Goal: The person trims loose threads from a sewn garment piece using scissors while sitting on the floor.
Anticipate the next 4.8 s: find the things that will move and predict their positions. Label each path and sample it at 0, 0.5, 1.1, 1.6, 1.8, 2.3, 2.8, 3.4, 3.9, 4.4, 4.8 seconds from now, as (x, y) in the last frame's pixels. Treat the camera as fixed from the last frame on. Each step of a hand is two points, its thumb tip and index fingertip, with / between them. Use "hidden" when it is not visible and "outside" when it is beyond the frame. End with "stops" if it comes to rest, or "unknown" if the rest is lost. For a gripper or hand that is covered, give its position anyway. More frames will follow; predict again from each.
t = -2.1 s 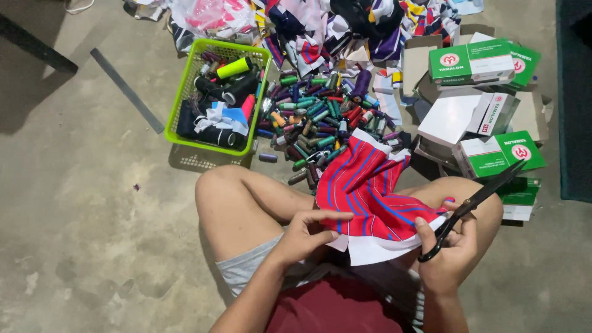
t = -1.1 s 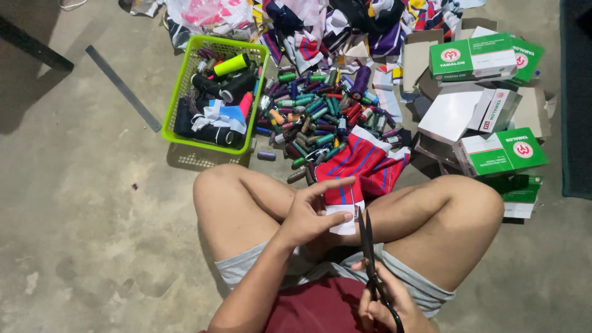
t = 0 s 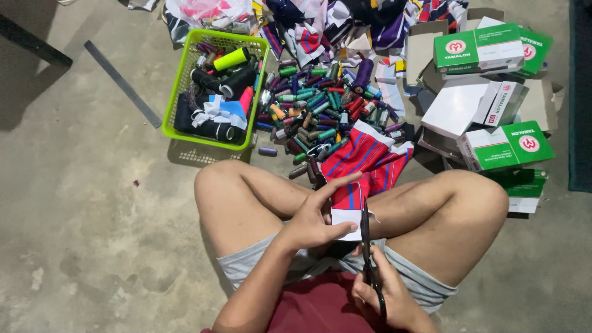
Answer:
red cloth with blue stripes: (361, 171) (359, 172) (360, 174) (360, 173) (360, 173) (362, 171) (361, 169) (360, 168) (357, 177) (353, 159) (370, 152)
black scissors: (367, 253) (365, 252) (364, 254) (364, 254) (364, 254) (365, 254) (365, 254) (364, 253) (381, 204) (383, 146) (501, 170)
left hand: (357, 225)/(360, 176) (357, 228)/(356, 173) (357, 232)/(357, 176) (356, 234)/(357, 177) (356, 235)/(357, 178) (358, 235)/(358, 176) (358, 233)/(359, 176) (357, 230)/(358, 175) (343, 221)/(343, 172) (316, 155)/(322, 148) (322, 178)/(334, 165)
right hand: (353, 284)/(352, 258) (348, 283)/(348, 257) (344, 279)/(346, 256) (344, 281)/(349, 255) (344, 280)/(349, 257) (343, 278)/(348, 257) (343, 277)/(350, 257) (344, 279)/(351, 259) (359, 228)/(383, 188) (378, 166)/(387, 144) (455, 176)/(499, 158)

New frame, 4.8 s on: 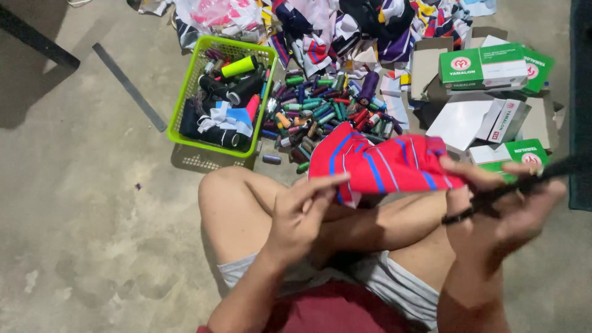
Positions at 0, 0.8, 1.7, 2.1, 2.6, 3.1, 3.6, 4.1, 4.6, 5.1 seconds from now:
red cloth with blue stripes: (379, 166) (378, 177) (369, 190) (367, 181) (367, 161) (365, 162) (363, 166) (362, 175) stops
black scissors: (509, 190) (449, 191) (407, 242) (411, 255) (372, 261) (368, 262) (366, 262) stops
left hand: (331, 190)/(344, 177) (356, 183)/(368, 167) (337, 249)/(343, 231) (356, 226)/(360, 192) (363, 210)/(367, 170) (361, 211)/(369, 167) (361, 219)/(372, 172) (365, 229)/(377, 179) stops
right hand: (463, 193)/(507, 177) (431, 193)/(454, 165) (395, 265)/(405, 236) (394, 279)/(399, 245) (370, 305)/(356, 261) (363, 306)/(352, 260) (357, 304)/(350, 259) (349, 297)/(349, 253) (345, 294)/(349, 256) (346, 290)/(349, 259)

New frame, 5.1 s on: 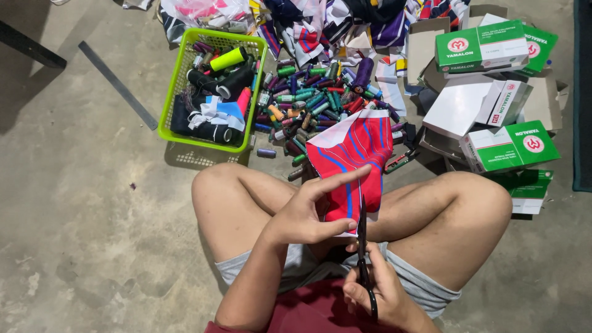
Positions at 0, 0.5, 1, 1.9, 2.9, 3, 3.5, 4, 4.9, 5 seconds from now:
red cloth with blue stripes: (352, 166) (352, 167) (352, 167) (352, 167) (355, 147) (355, 147) (351, 149) (349, 155) (352, 158) (352, 159)
left hand: (356, 221)/(366, 169) (356, 222)/(368, 169) (356, 223)/(369, 171) (355, 224)/(367, 173) (348, 178)/(363, 166) (343, 175)/(360, 161) (344, 187)/(355, 157) (349, 206)/(363, 159) (352, 214)/(364, 164) (355, 214)/(363, 163)
right hand: (343, 284)/(347, 252) (345, 285)/(348, 254) (345, 283)/(349, 257) (341, 280)/(347, 254) (345, 282)/(350, 250) (347, 282)/(352, 247) (354, 291)/(349, 248) (353, 285)/(347, 247) (346, 280)/(347, 248) (343, 279)/(346, 244)

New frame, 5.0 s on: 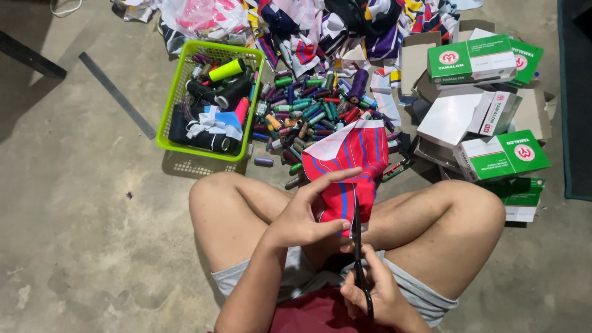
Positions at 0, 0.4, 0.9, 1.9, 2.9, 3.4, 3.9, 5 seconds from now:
red cloth with blue stripes: (347, 167) (347, 173) (347, 179) (346, 177) (344, 166) (341, 170) (341, 175) (343, 186)
black scissors: (358, 253) (357, 255) (358, 258) (355, 258) (350, 257) (346, 258) (351, 261) (354, 263)
left hand: (350, 222)/(357, 172) (352, 228)/(359, 178) (352, 235)/(361, 184) (349, 232)/(357, 188) (324, 201)/(329, 185) (326, 209)/(322, 173) (339, 218)/(336, 165) (346, 229)/(345, 167)
right hand: (339, 288)/(342, 252) (338, 287)/(340, 257) (338, 288)/(342, 261) (339, 281)/(340, 261) (340, 273)/(336, 256) (334, 276)/(332, 257) (340, 295)/(335, 260) (336, 299)/(338, 259)

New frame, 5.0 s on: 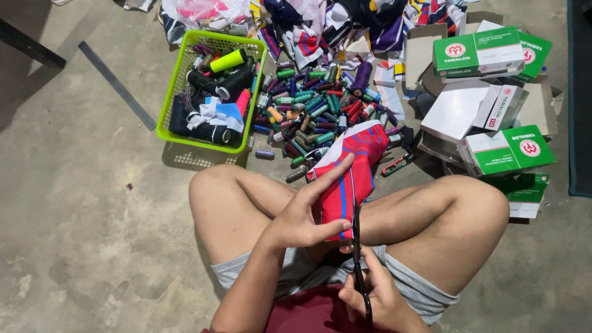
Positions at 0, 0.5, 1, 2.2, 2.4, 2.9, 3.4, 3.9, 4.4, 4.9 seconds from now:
red cloth with blue stripes: (348, 178) (346, 181) (344, 183) (343, 186) (343, 188) (344, 191) (346, 197) (348, 199) stops
left hand: (350, 221)/(350, 159) (351, 227)/(352, 161) (346, 229)/(348, 164) (348, 238)/(345, 169) (348, 242)/(344, 167) (348, 245)/(343, 171) (346, 253)/(345, 177) (348, 258)/(351, 181) (348, 262)/(351, 187) (348, 263)/(351, 189)
right hand: (339, 292)/(341, 253) (336, 288)/(341, 258) (340, 301)/(339, 262) (336, 296)/(339, 253) (338, 296)/(339, 254) (340, 293)/(340, 255) (343, 303)/(340, 259) (343, 313)/(342, 267) (343, 313)/(342, 271) (339, 306)/(341, 272)

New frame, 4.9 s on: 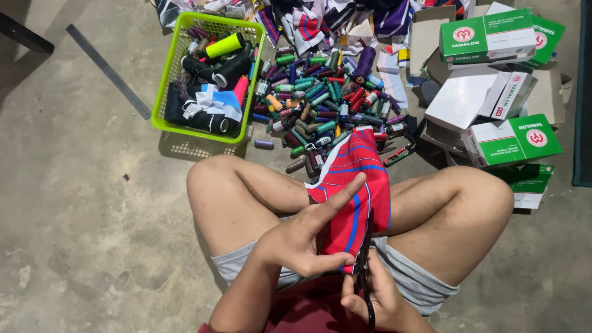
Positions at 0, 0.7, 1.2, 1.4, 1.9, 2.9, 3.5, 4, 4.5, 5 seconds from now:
red cloth with blue stripes: (355, 197) (353, 195) (344, 189) (360, 214) (347, 198) (349, 165) (383, 131) (381, 99) (374, 141) (375, 143)
black scissors: (362, 263) (362, 260) (397, 240) (404, 223) (375, 204) (409, 193) (450, 130) (458, 175) (441, 203) (454, 228)
left hand: (353, 260)/(356, 184) (354, 255)/(359, 178) (345, 236)/(331, 149) (352, 278)/(360, 187) (326, 182)/(331, 171) (323, 225)/(336, 196) (360, 105)/(362, 100) (343, 147)/(349, 119) (340, 181)/(347, 173) (338, 186)/(345, 161)
right hand: (342, 301)/(344, 266) (342, 291)/(348, 265) (364, 254)/(391, 230) (403, 225)/(392, 207) (362, 224)/(371, 191) (401, 221)/(411, 186) (431, 129)/(446, 105) (434, 188)/(462, 150) (413, 214)/(438, 190) (417, 243)/(459, 212)

